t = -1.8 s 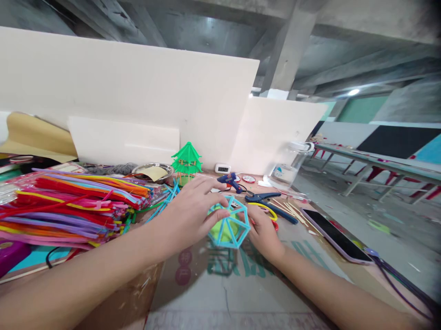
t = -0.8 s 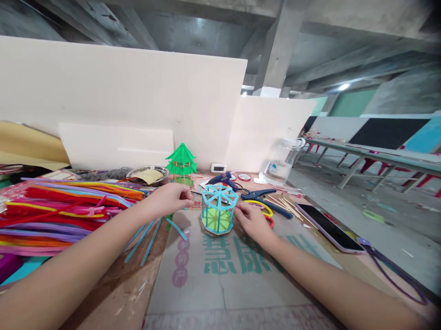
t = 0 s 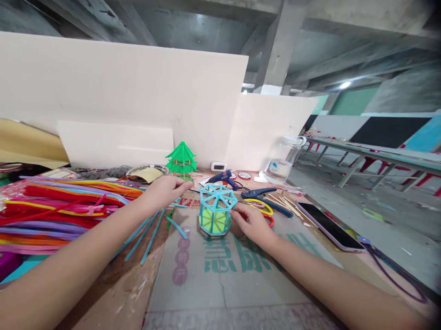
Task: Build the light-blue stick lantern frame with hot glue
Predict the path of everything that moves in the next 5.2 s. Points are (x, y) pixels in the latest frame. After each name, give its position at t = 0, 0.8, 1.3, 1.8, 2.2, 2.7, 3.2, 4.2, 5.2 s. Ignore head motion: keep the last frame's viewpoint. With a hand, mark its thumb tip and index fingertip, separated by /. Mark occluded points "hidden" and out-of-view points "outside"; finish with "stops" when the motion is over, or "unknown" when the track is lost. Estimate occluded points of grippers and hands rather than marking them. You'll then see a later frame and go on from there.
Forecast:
light-blue stick lantern frame: (216, 210) (220, 221) (223, 221) (222, 206) (217, 197) (199, 182) (215, 198) (231, 207) (228, 211)
green-roofed miniature pavilion: (182, 162) (182, 162) (182, 162) (182, 162) (182, 162) (182, 162) (182, 163) (189, 170) (189, 192)
left hand: (192, 184)/(180, 196) (222, 215)/(218, 215) (221, 215)/(217, 222) (197, 182)/(197, 182) (170, 166)/(167, 172) (165, 163)/(164, 169) (181, 153)/(170, 141) (186, 168)/(177, 143) (187, 194)/(180, 172)
right hand: (230, 211)/(236, 221) (236, 213)/(231, 218) (237, 212)/(232, 215) (236, 202)/(237, 214) (232, 194)/(229, 201) (209, 181)/(211, 188) (227, 195)/(228, 204) (247, 206)/(245, 215) (241, 215)/(242, 220)

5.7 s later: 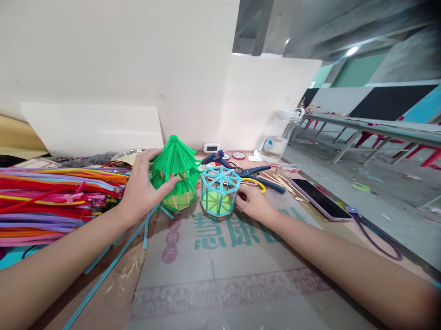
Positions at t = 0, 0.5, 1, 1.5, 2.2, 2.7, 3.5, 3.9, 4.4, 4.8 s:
light-blue stick lantern frame: (219, 191) (220, 191) (220, 190) (220, 191) (219, 193) (219, 192) (216, 192) (216, 192) (214, 193) (205, 199)
green-roofed miniature pavilion: (176, 172) (178, 172) (178, 172) (161, 138) (176, 141) (178, 145) (173, 143) stops
tied light-blue pipe cleaner bunch: (143, 225) (143, 225) (143, 225) (143, 225) (143, 225) (143, 225) (146, 200) (145, 209) (146, 207) (144, 234)
left hand: (175, 178)/(165, 151) (177, 176)/(164, 152) (178, 177)/(165, 153) (145, 125)/(135, 116) (176, 140)/(168, 128) (175, 142)/(170, 129) (171, 164)/(165, 163) (162, 187)/(153, 195) (162, 190)/(160, 196) (179, 181)/(188, 175)
right hand: (234, 195)/(236, 200) (233, 195)/(235, 200) (233, 194)/(233, 198) (232, 193)/(231, 197) (233, 194)/(230, 199) (233, 194)/(230, 199) (232, 194)/(229, 197) (231, 194)/(227, 197) (229, 194)/(226, 198) (222, 203)/(223, 211)

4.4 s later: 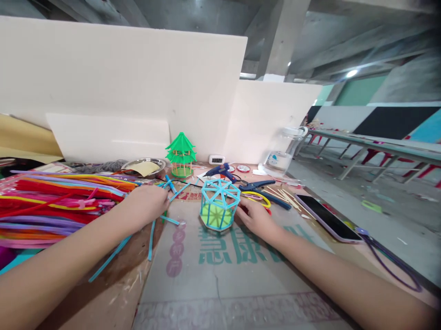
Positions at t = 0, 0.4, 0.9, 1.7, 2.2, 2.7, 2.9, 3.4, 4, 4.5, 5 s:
light-blue stick lantern frame: (219, 205) (211, 211) (213, 209) (211, 209) (213, 208) (211, 211) (212, 212) (211, 211) (210, 209) (205, 220) (206, 222)
tied light-blue pipe cleaner bunch: (154, 216) (154, 239) stops
left hand: (169, 199)/(166, 205) (188, 192)/(196, 186) (192, 207)/(205, 199) (192, 198)/(193, 197) (201, 215)/(211, 211) (206, 217)/(217, 206) (206, 218)/(219, 212) (207, 214)/(215, 209) (199, 192)/(203, 187) (220, 203)/(215, 199) (218, 201)/(214, 203)
right hand: (234, 207)/(232, 211) (228, 216)/(229, 225) (229, 215)/(224, 218) (228, 215)/(224, 218) (228, 215)/(224, 218) (225, 223)/(226, 226) (225, 224)/(225, 226) (224, 224)/(225, 226) (228, 218)/(227, 221) (219, 238)/(220, 236) (218, 244)/(219, 239)

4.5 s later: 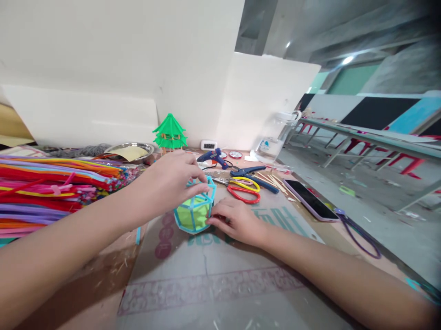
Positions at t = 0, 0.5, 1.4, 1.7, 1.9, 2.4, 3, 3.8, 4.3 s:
light-blue stick lantern frame: (194, 204) (194, 207) (190, 206) (189, 204) (189, 204) (189, 202) stops
dark blue hot glue gun: (212, 156) (212, 156) (212, 155) (220, 151) (238, 136) (258, 163) (246, 174) stops
left hand: (209, 186)/(205, 183) (207, 185)/(203, 188) (199, 182)/(201, 188) (197, 182)/(199, 188) (196, 181)/(197, 187) stops
right hand: (208, 221)/(210, 219) (207, 227)/(208, 222) (213, 165)/(216, 158) (218, 158)/(221, 158) (230, 144)/(229, 148) (256, 178)/(253, 183) (242, 189)/(239, 186) (237, 191)/(241, 189) (236, 189)/(239, 188)

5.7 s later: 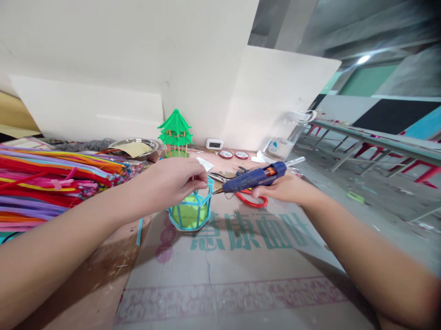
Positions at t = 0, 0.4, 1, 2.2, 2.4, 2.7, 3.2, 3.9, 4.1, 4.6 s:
light-blue stick lantern frame: (190, 204) (190, 204) (190, 204) (195, 192) stops
dark blue hot glue gun: (255, 178) (258, 176) (260, 155) (225, 164) (227, 172) (225, 173) (217, 168) (216, 155) stops
left hand: (202, 183)/(199, 187) (201, 182)/(199, 187) (201, 181)/(201, 186) (191, 194)/(204, 166) (190, 192)/(201, 167) stops
right hand: (246, 193)/(253, 196) (252, 192)/(246, 192) (251, 163)/(245, 169) (230, 175)/(232, 157) (232, 177)/(235, 157) (232, 181)/(226, 165) (224, 171)/(216, 166) (224, 163)/(224, 158) (228, 163)/(228, 159) (218, 185)/(208, 177)

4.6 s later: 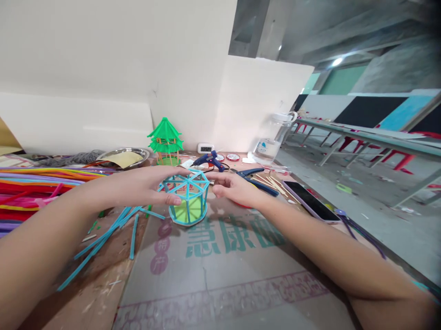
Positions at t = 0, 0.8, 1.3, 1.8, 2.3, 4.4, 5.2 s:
left hand: (181, 200)/(191, 173) (188, 182)/(194, 175) (188, 178)/(194, 170) (171, 160)/(174, 155) (150, 160)/(153, 162) (138, 121)/(143, 125) (168, 127)/(166, 123)
right hand: (209, 189)/(200, 182) (245, 149)/(248, 159) (212, 185)/(207, 164) (211, 182)/(206, 180) (275, 122)/(270, 138) (215, 185)/(210, 187) (210, 192)/(206, 193)

